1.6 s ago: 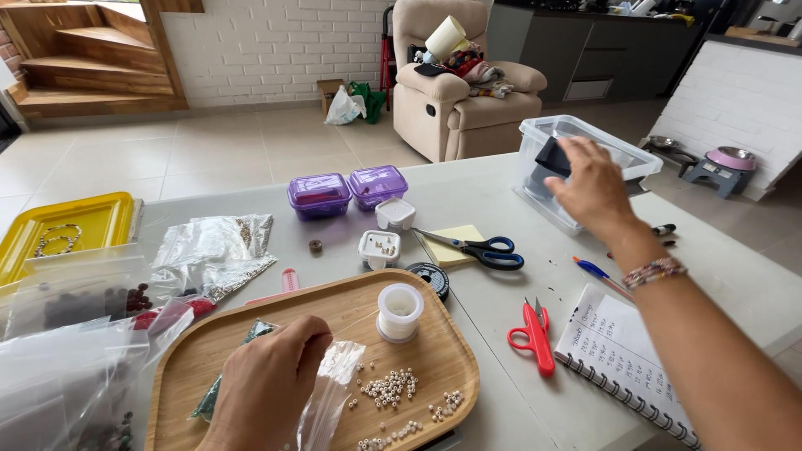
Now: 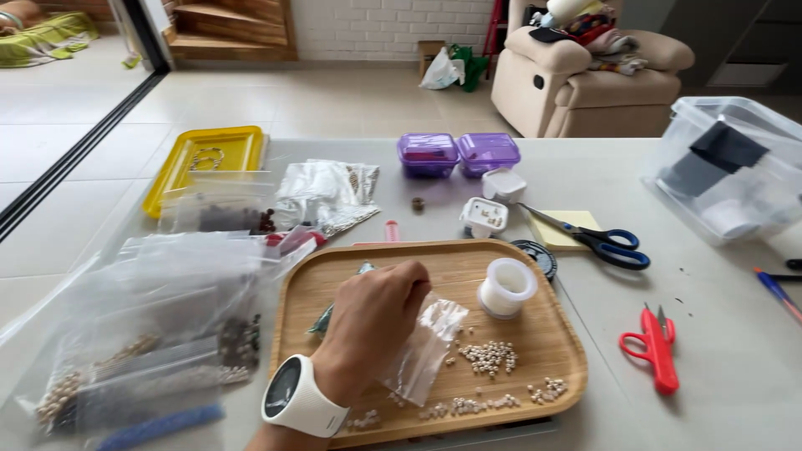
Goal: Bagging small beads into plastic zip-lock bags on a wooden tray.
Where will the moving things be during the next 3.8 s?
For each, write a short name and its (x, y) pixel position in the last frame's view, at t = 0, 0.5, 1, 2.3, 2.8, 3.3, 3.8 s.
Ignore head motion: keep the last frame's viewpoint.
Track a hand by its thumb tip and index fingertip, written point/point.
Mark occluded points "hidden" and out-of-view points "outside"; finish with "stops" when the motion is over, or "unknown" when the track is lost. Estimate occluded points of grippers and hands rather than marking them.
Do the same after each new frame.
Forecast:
left hand: (423, 284)/(417, 288) (419, 283)/(421, 284) (419, 279)/(412, 284) (406, 263)/(405, 269) (439, 286)/(429, 289) stops

